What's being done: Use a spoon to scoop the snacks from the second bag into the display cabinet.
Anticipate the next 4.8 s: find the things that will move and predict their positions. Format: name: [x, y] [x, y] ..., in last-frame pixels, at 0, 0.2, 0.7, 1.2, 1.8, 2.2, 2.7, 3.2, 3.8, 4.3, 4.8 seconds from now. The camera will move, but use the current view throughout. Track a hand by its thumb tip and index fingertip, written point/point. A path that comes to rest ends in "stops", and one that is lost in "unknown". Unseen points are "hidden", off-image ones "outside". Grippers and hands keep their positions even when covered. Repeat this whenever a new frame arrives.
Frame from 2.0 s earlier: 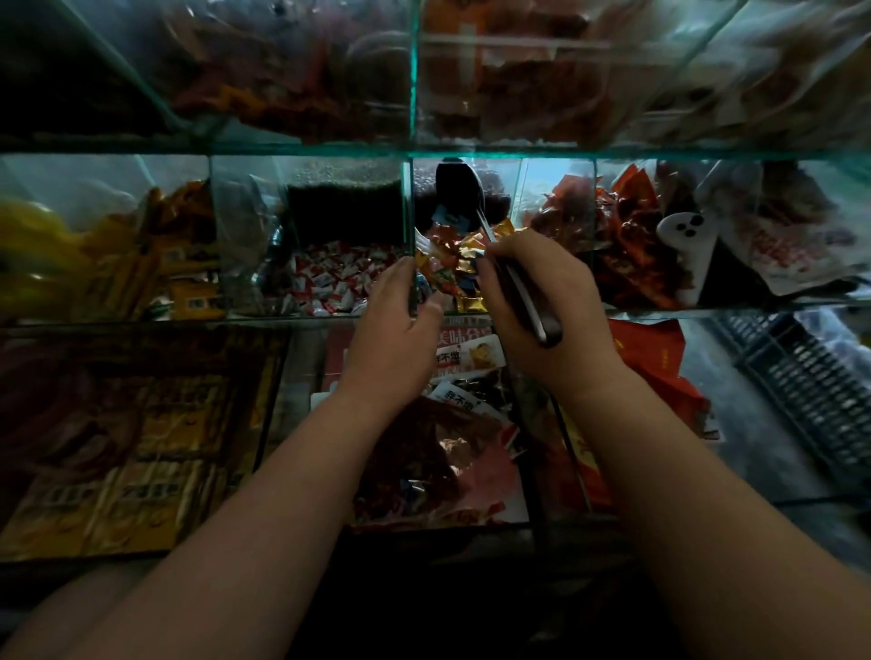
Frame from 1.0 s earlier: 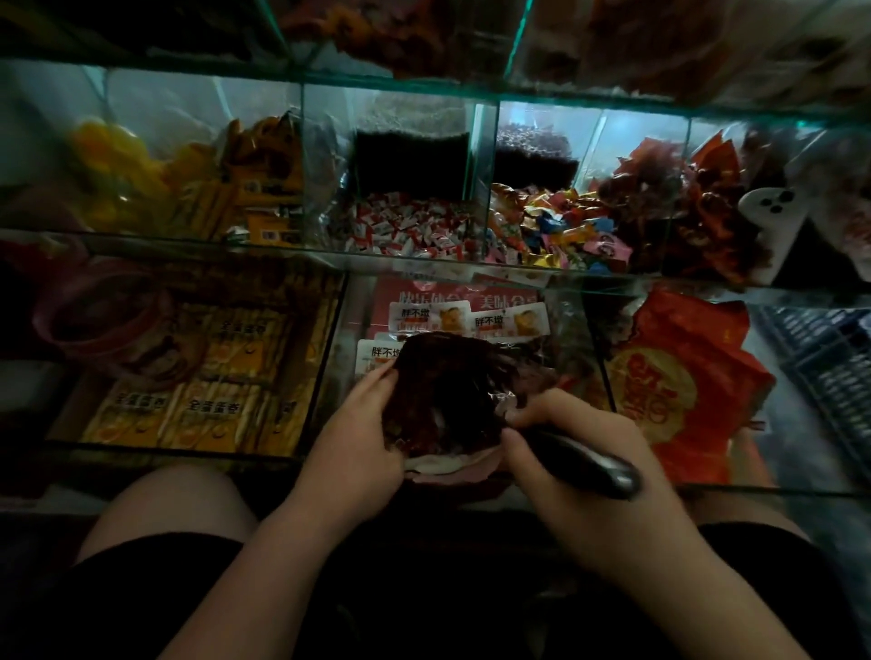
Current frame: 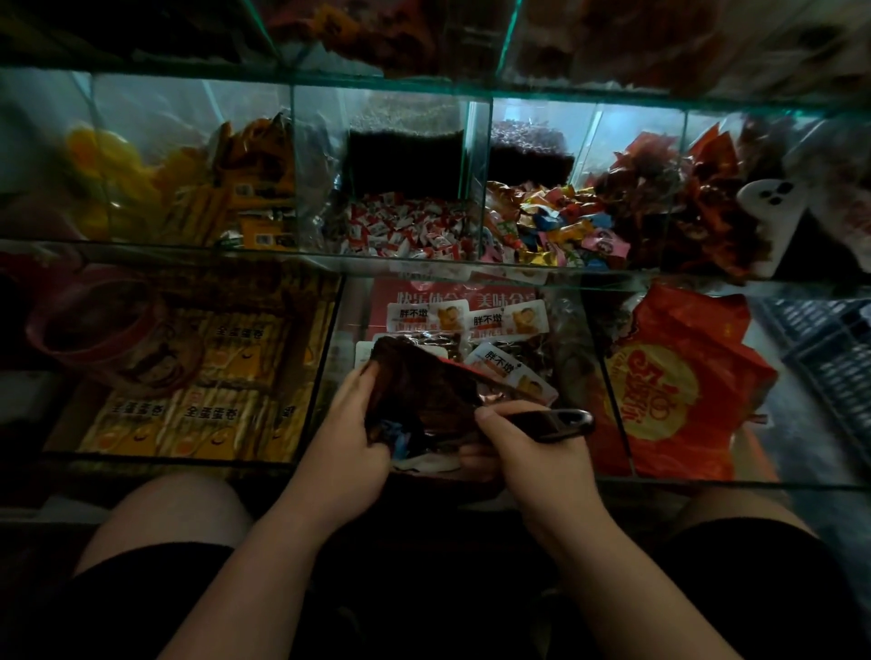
black ladle with steel shaft: [479, 429] [514, 432] [622, 411] [719, 313] [571, 173] [613, 204] [612, 434] [487, 451] [465, 428] [507, 430] [580, 435]
open red and pink snack bag: [435, 408] [450, 407] [486, 426] [489, 419] [489, 419] [489, 419] [479, 432] [476, 411] [465, 403] [452, 407] [474, 415]
scoop of colorful wrapped candies: [395, 438] [404, 431] [442, 370] [542, 265] [523, 178] hidden hidden hidden hidden hidden hidden
scoop of colorful wrapped candies: hidden hidden hidden hidden hidden hidden hidden hidden hidden [418, 429] [435, 420]
left hand: [382, 442]/[383, 354] [381, 437]/[381, 351] [447, 387]/[419, 332] [550, 271]/[524, 221] [526, 240]/[482, 193] [520, 255]/[503, 213] [406, 413]/[402, 379] [410, 465]/[415, 370] [411, 460]/[411, 354] [404, 453]/[394, 360] [418, 424]/[408, 343]
right hand: [478, 410]/[474, 416] [519, 403]/[513, 409] [642, 380]/[646, 394] [801, 288]/[803, 297] [569, 188]/[565, 177] [612, 230]/[612, 216] [611, 444]/[615, 461] [489, 482]/[477, 452] [447, 419]/[451, 450] [514, 395]/[504, 411] [617, 394]/[591, 418]

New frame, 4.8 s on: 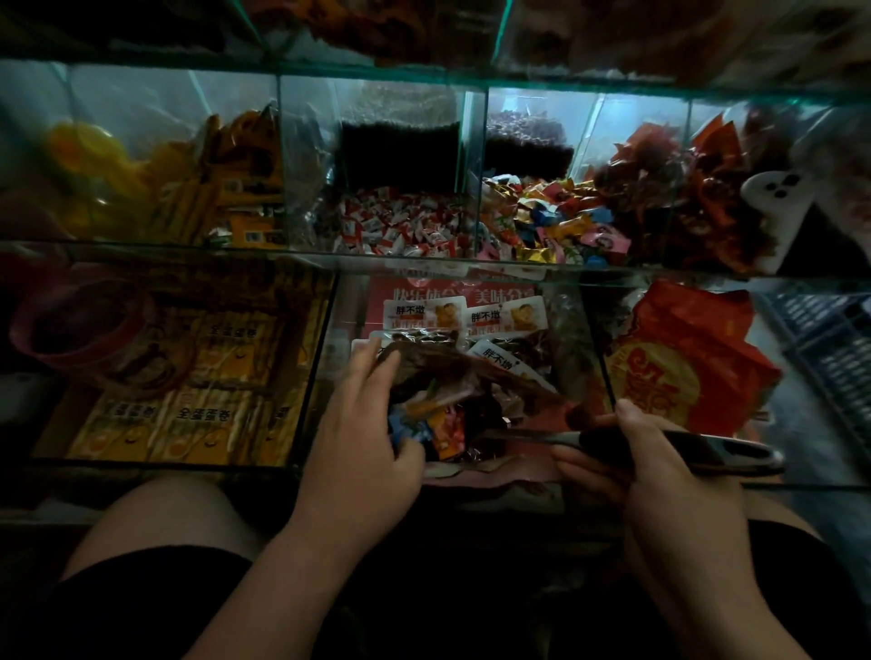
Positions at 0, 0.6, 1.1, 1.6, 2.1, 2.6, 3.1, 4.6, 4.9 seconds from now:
black ladle with steel shaft: [578, 440] [665, 433] [718, 311] [705, 184] [629, 177] [586, 302] [540, 436] [480, 438] [491, 425]
open red and pink snack bag: [470, 419] [485, 415] [485, 415] [485, 415] [485, 415] [460, 410] [468, 421] [457, 400] [458, 404]
scoop of colorful wrapped candies: [429, 425] [487, 396] [527, 267] [585, 172] [573, 163] hidden hidden hidden hidden
left hand: [412, 428]/[401, 345] [483, 374]/[469, 347] [521, 249]/[514, 236] [571, 158]/[565, 121] [523, 229]/[530, 200] [390, 373]/[381, 364] [381, 351]/[400, 375] [399, 406]/[415, 389] [404, 410]/[410, 359]
right hand: [616, 397]/[590, 423] [680, 422]/[681, 419] [745, 283]/[747, 285] [730, 132]/[724, 151] [617, 213]/[614, 189] unknown

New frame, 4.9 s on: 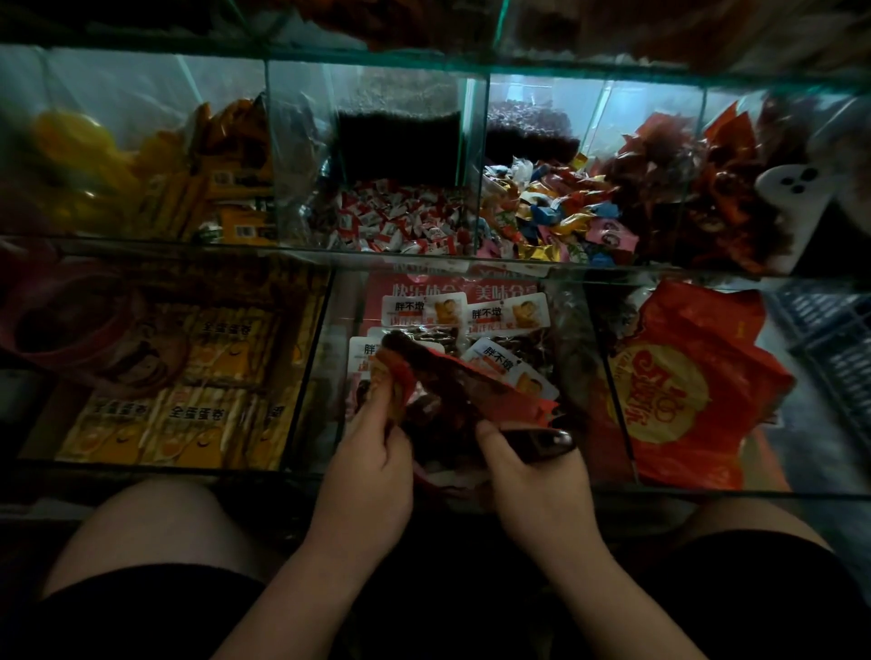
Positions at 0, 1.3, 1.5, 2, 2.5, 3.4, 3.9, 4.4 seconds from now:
black ladle with steel shaft: [490, 433] [626, 458] [623, 445] [698, 335] [764, 240] [591, 376] [503, 446] [450, 401]
open red and pink snack bag: [456, 408] [410, 397] [410, 397] [410, 397] [410, 397] [410, 397] [446, 407] [442, 395]
scoop of colorful wrapped candies: hidden [432, 426] [423, 416] [439, 345] [606, 173] hidden hidden hidden
left hand: [399, 414]/[407, 362] [435, 393]/[427, 373] [445, 404]/[426, 378] [453, 337]/[441, 313] [605, 175]/[592, 168] [328, 368]/[320, 348] [365, 406]/[356, 311] [380, 439]/[359, 326]
right hand: [480, 422]/[474, 422] [673, 418]/[678, 474] [672, 409]/[693, 476] unknown

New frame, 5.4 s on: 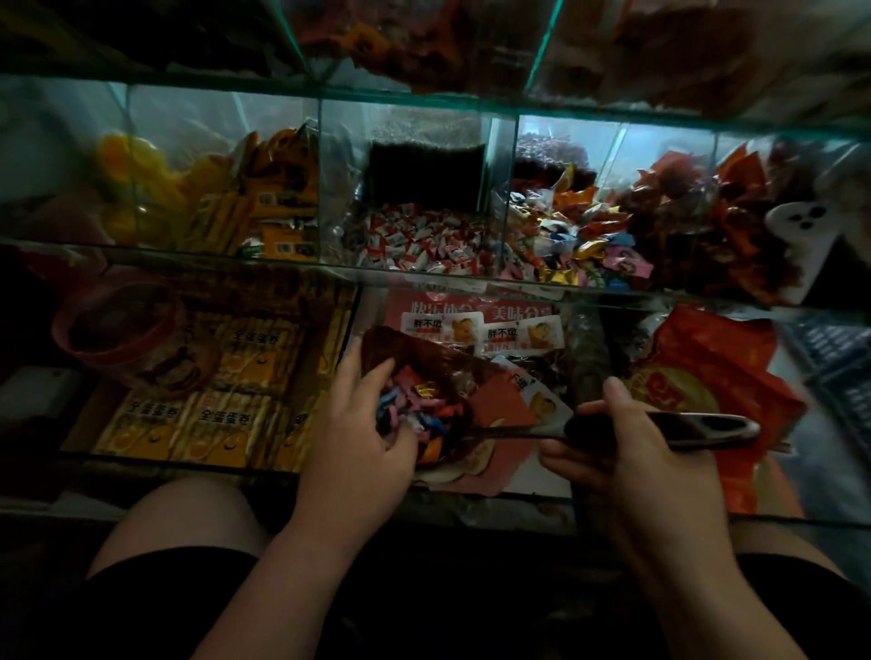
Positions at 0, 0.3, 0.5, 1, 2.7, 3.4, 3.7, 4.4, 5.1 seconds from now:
black ladle with steel shaft: [558, 431] [631, 419] [648, 417] [746, 340] [570, 442] [528, 415] [531, 434] [563, 431] [568, 420]
open red and pink snack bag: [452, 406] [456, 416] [456, 416] [456, 416] [435, 415] [531, 401] [556, 403] [574, 403] [568, 408]
scoop of colorful wrapped candies: [415, 415] [454, 386] [467, 379] [530, 295] hidden hidden hidden hidden hidden
left hand: [413, 410]/[397, 353] [476, 375]/[455, 339] [487, 364]/[462, 337] [532, 290]/[515, 268] [373, 410]/[360, 355] [474, 434]/[442, 354] [501, 438]/[471, 352] [520, 433]/[495, 353] [515, 446]/[490, 352]
right hand: [608, 376]/[575, 415] [689, 370]/[655, 405] [659, 380]/[670, 402] [754, 309]/[763, 323] [570, 439]/[558, 445] [496, 465]/[495, 413] [528, 454]/[513, 436] [560, 443]/[549, 432] [566, 424]/[561, 413]

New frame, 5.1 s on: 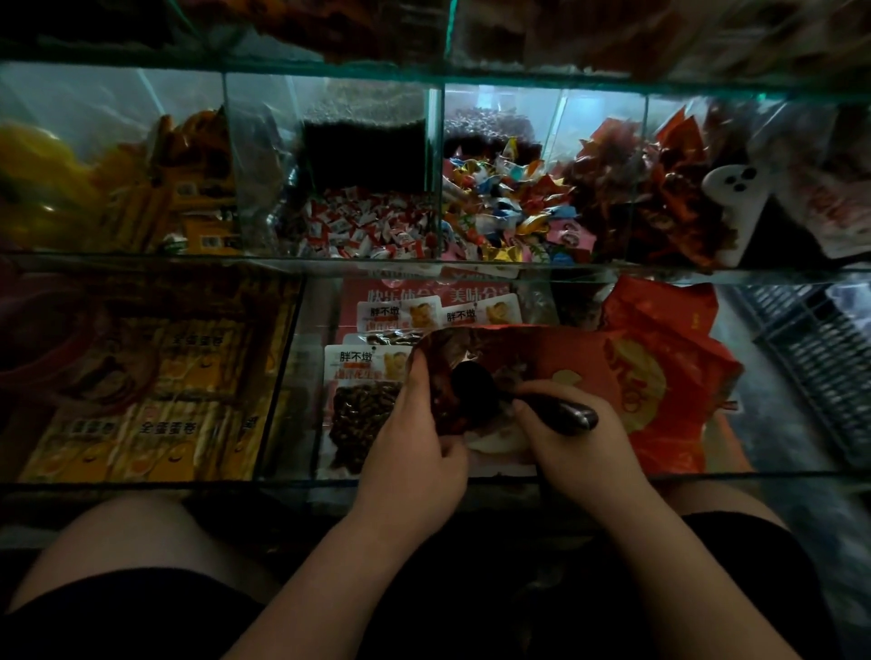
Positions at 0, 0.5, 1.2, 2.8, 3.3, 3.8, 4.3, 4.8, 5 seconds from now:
black ladle with steel shaft: [517, 400] [505, 405] [606, 417] [649, 144] [618, 273] [586, 407] [497, 380] [518, 387] [521, 397]
open red and pink snack bag: [514, 388] [517, 398] [534, 374] [542, 379] [542, 388] [538, 396] [506, 385] [511, 386] [513, 390]
scoop of gold wrapped candies: hidden hidden [456, 396] [570, 117] hidden hidden hidden hidden hidden
left hand: [466, 431]/[433, 338] [464, 438]/[447, 349] [464, 427]/[461, 340] [486, 241]/[475, 201] [474, 362]/[462, 300] [428, 377]/[437, 384] [442, 388]/[423, 314] [455, 418]/[432, 316] [454, 419]/[433, 316]
right hand: [516, 404]/[510, 393] [507, 392]/[496, 389] [642, 391]/[628, 404] [652, 138]/[641, 139] unknown

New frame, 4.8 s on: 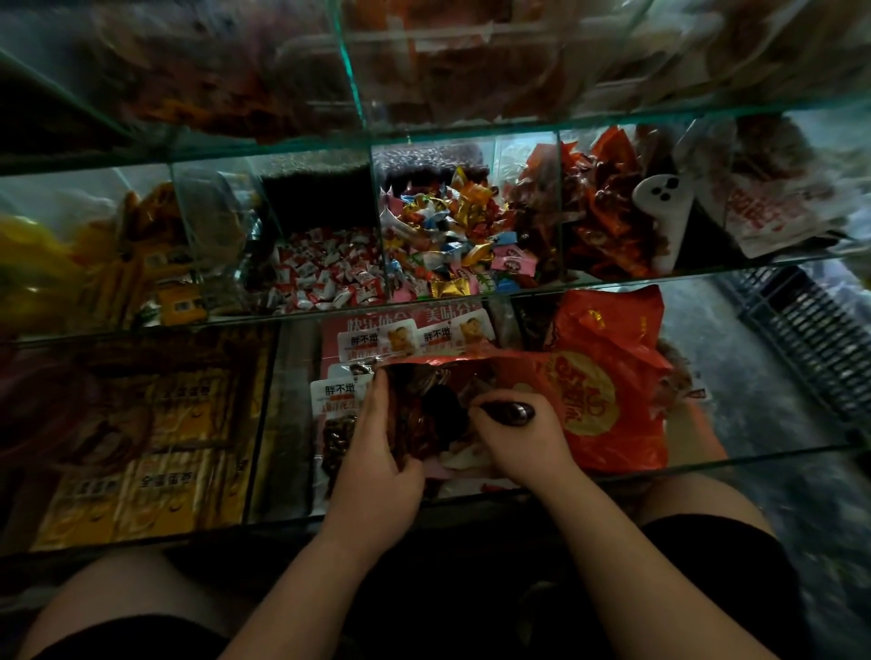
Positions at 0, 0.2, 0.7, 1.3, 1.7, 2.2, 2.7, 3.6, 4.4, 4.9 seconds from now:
black ladle with steel shaft: [476, 410] [479, 419] [476, 400] [450, 427] [521, 428] [581, 438] [632, 439] [642, 302] [518, 232] [610, 395]
open red and pink snack bag: [460, 415] [462, 419] [451, 417] [449, 423] [458, 410] [479, 379] [497, 428] [497, 428] [497, 428] [490, 425]
scoop of colorful wrapped candies: hidden hidden hidden hidden [410, 421] [429, 408] [453, 392] [474, 250] hidden hidden
left hand: [418, 447]/[381, 359] [417, 449]/[381, 361] [416, 449]/[377, 363] [400, 462]/[370, 370] [421, 455]/[376, 364] [444, 422]/[399, 352] [456, 386]/[411, 341] [484, 249]/[459, 216] [445, 294]/[435, 253] [416, 412]/[410, 409]
right hand: [474, 407]/[463, 410] [480, 409]/[473, 420] [475, 382]/[472, 393] [444, 423]/[442, 428] [526, 410]/[520, 414] [606, 412]/[602, 420] [647, 413]/[641, 421] [673, 291]/[659, 284] [516, 270]/[508, 240] [659, 421]/[634, 401]

